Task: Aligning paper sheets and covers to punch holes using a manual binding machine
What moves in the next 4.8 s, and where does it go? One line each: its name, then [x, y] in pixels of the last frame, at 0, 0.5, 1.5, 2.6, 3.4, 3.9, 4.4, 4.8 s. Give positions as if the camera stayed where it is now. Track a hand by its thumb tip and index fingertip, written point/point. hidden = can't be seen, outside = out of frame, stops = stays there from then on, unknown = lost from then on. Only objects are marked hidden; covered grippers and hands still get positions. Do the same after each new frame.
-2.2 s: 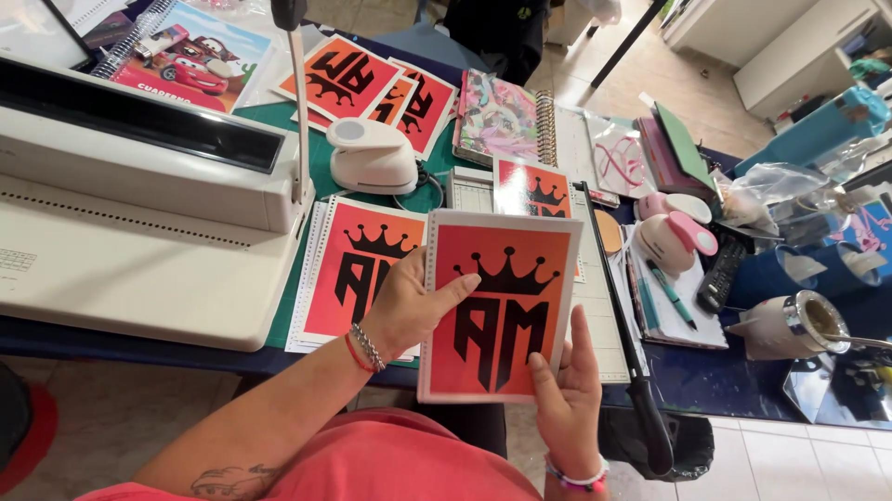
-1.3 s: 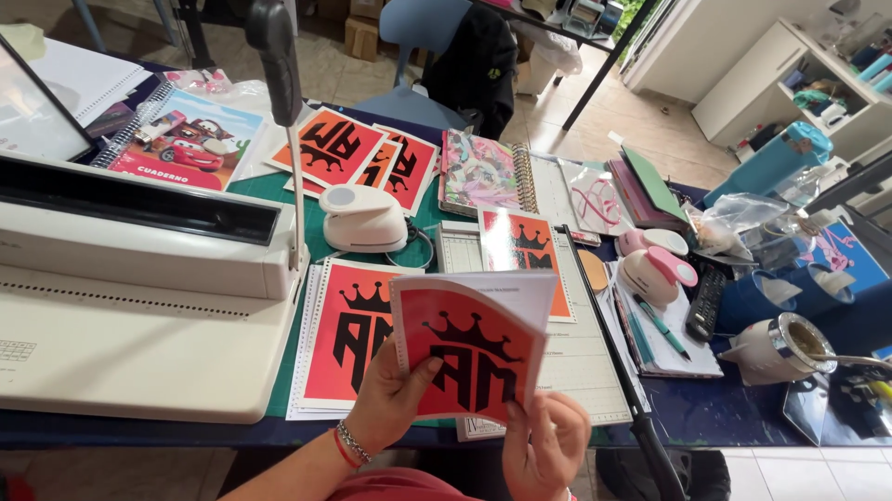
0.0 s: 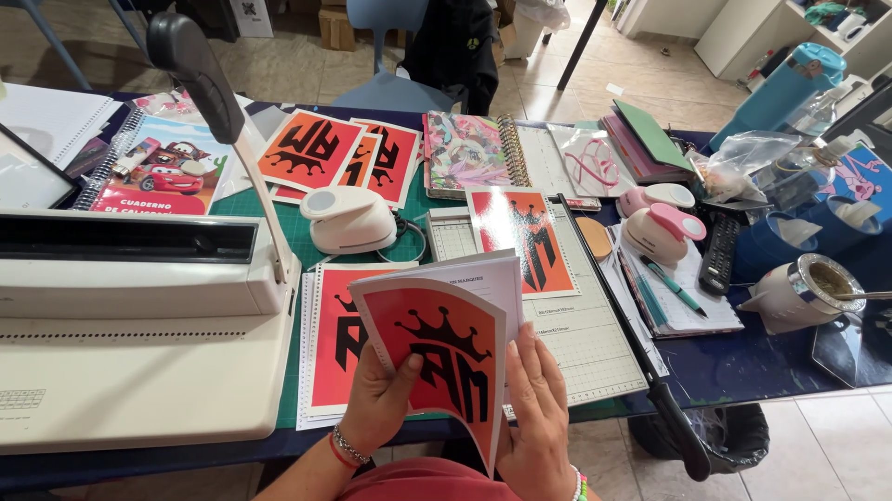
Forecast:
punched notebook pages with red AM front cover: [440, 348] [452, 372] [493, 359] [474, 367] stops
left hand: [415, 356]/[415, 333] [419, 365]/[424, 337] [428, 352]/[434, 323] [502, 303]/[504, 297] [494, 321]/[500, 315] [501, 317]/[499, 307] [497, 298]/[515, 277] [493, 293]/[513, 274]
right hand: [491, 396]/[512, 351] [494, 398]/[545, 341] [534, 378]/[570, 326] [619, 336]/[612, 289] [590, 357]/[622, 338] [605, 350]/[638, 325] [614, 342]/[673, 314] [634, 340]/[649, 318]

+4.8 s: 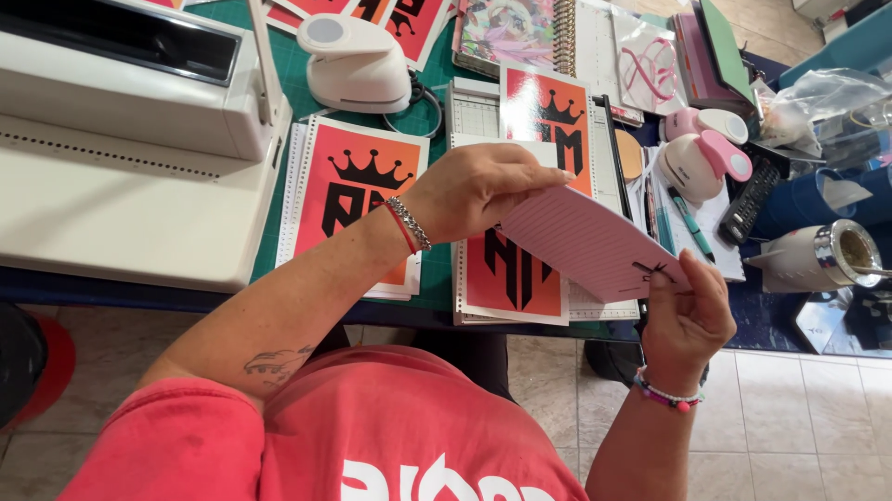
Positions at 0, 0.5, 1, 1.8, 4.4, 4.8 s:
punched notebook pages with red AM front cover: [513, 264] [513, 264] [513, 264] [557, 169] [372, 197] [372, 197]
lined sheets with scissors print: [592, 244] [613, 238] [671, 250] [552, 226] hidden hidden
left hand: [534, 192]/[568, 174] [552, 190]/[568, 191] [517, 341]/[512, 247] [492, 253]/[500, 219] [354, 208]/[363, 181] [429, 220]/[435, 172]
right hand: [661, 275]/[689, 256] [669, 285]/[688, 274] [683, 304]/[697, 295] [576, 241]/[577, 224] [532, 206]/[557, 164] [555, 188]/[604, 159]

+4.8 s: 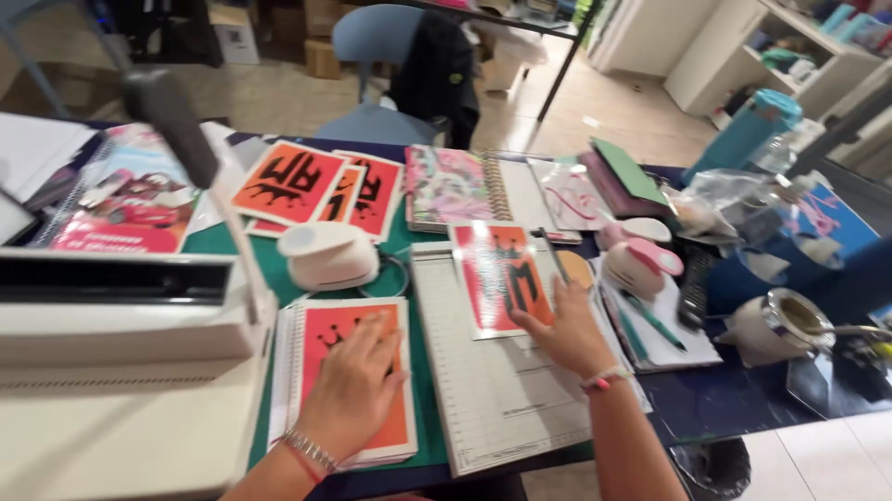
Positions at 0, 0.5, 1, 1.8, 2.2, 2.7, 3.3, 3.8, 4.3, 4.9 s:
punched red AM back cover: [502, 278] [493, 287] [506, 310] [505, 312] [505, 312] [505, 312] [505, 312] [520, 382] [602, 355] [409, 348]
red AM cover with wide white border: [287, 182] [287, 182] [287, 182] [271, 181] [278, 121] [451, 420] [363, 426] [364, 429] [354, 363] [353, 339]
left hand: [406, 376]/[403, 330] [484, 313]/[456, 271] [462, 346]/[456, 301] [363, 395]/[357, 385] [373, 428]/[387, 401] [342, 422]/[331, 362] outside/[306, 496] outside [279, 446]/[270, 429] [378, 437]/[382, 409]
right hand: [516, 316]/[552, 281] [484, 362]/[512, 300] [520, 386]/[524, 323] [247, 230]/[274, 181] [333, 147]/[321, 131] [543, 422]/[532, 414] [507, 460]/[535, 383] [576, 451]/[562, 441] [595, 451]/[623, 450] [414, 475]/[399, 446]

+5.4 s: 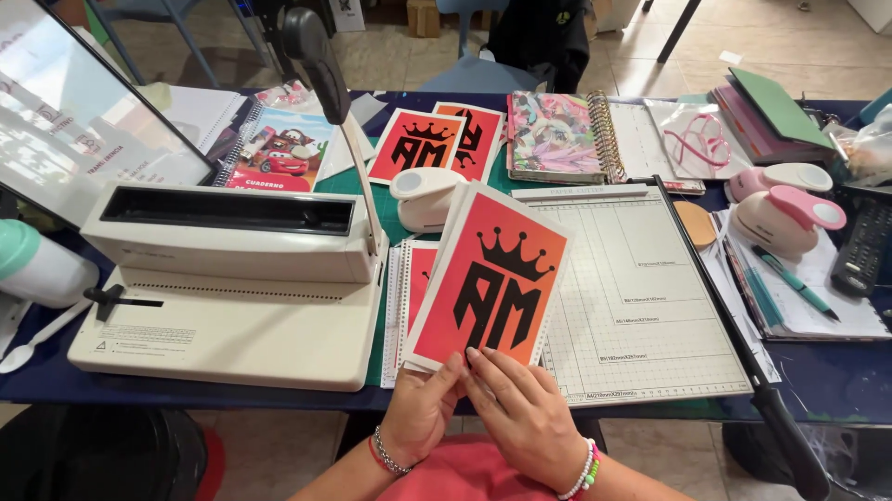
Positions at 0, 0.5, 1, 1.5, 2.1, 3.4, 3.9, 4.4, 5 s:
punched red AM back cover: [495, 283] [528, 343] [517, 335] [513, 340] hidden hidden hidden hidden hidden
red AM cover with wide white border: [454, 237] [527, 339] [517, 332] [511, 337] [511, 336] [512, 338] [513, 337] [514, 340] [547, 299]
left hand: [457, 360]/[459, 329] [468, 381]/[487, 362] [417, 336]/[417, 298] [440, 350]/[426, 315] [443, 352]/[424, 315] [436, 347]/[423, 315] [436, 347]/[424, 312] [435, 349]/[423, 313] [487, 297]/[475, 276]
right hand: [482, 397]/[462, 371] [688, 351]/[600, 321] [586, 374]/[592, 343] [576, 374]/[584, 352] [583, 371]/[577, 358] [584, 373]/[580, 355] [583, 372]/[578, 352] [582, 376]/[584, 359] [642, 302]/[639, 292]

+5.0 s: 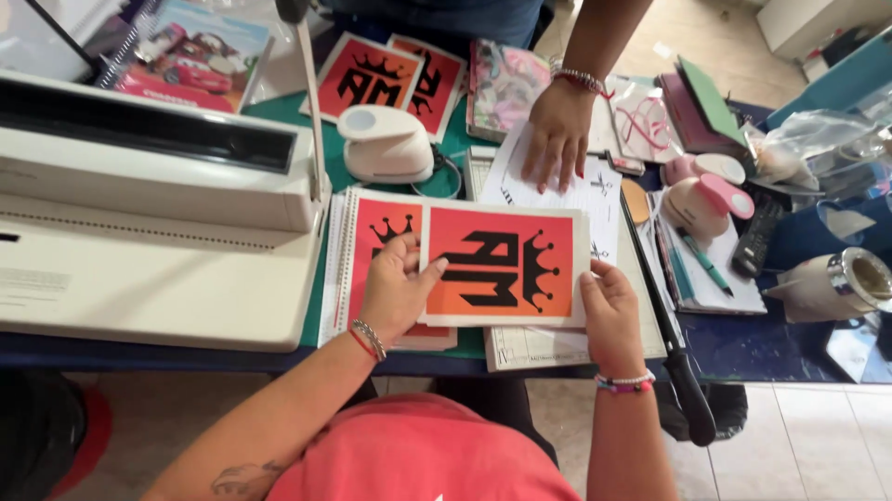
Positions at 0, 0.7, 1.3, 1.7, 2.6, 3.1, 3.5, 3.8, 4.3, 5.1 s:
punched red AM back cover: hidden [494, 271] [454, 274] [421, 276] stops
red AM cover with wide white border: [502, 266] [243, 285] [129, 304] [107, 297] [134, 270] [142, 266] stops
left hand: [445, 260]/[431, 237] [142, 313]/[104, 290] [60, 294]/[51, 278] [192, 296]/[132, 247] [224, 265]/[142, 245] [230, 262]/[142, 231] [228, 258]/[141, 230] [243, 253]/[145, 235] stops
right hand: [589, 274]/[585, 264] [589, 284]/[608, 255] unknown

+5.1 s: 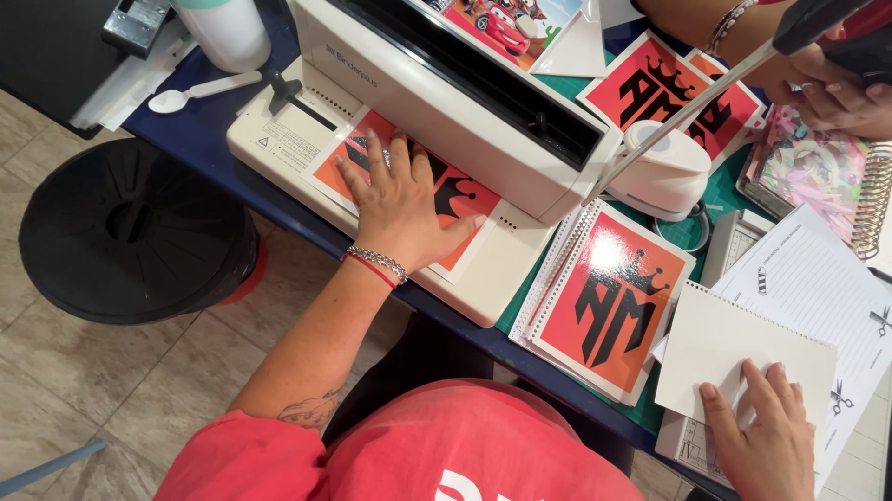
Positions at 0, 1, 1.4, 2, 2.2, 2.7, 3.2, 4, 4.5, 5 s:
red AM cover with wide white border: [406, 192] [406, 191] [404, 190] [411, 190] [408, 186] [407, 185] [408, 181] [409, 182] [410, 177] [396, 177]
binding machine lever with black handle: [785, 40] [785, 40] [785, 40] [772, 32] [764, 50] [766, 60] [771, 58] [601, 277] [517, 368] hidden
right hand: [706, 386]/[745, 368] [707, 389]/[744, 366] [750, 342]/[808, 294] outside outside outside outside [535, 379]/[525, 379] [428, 416]/[482, 392] unknown

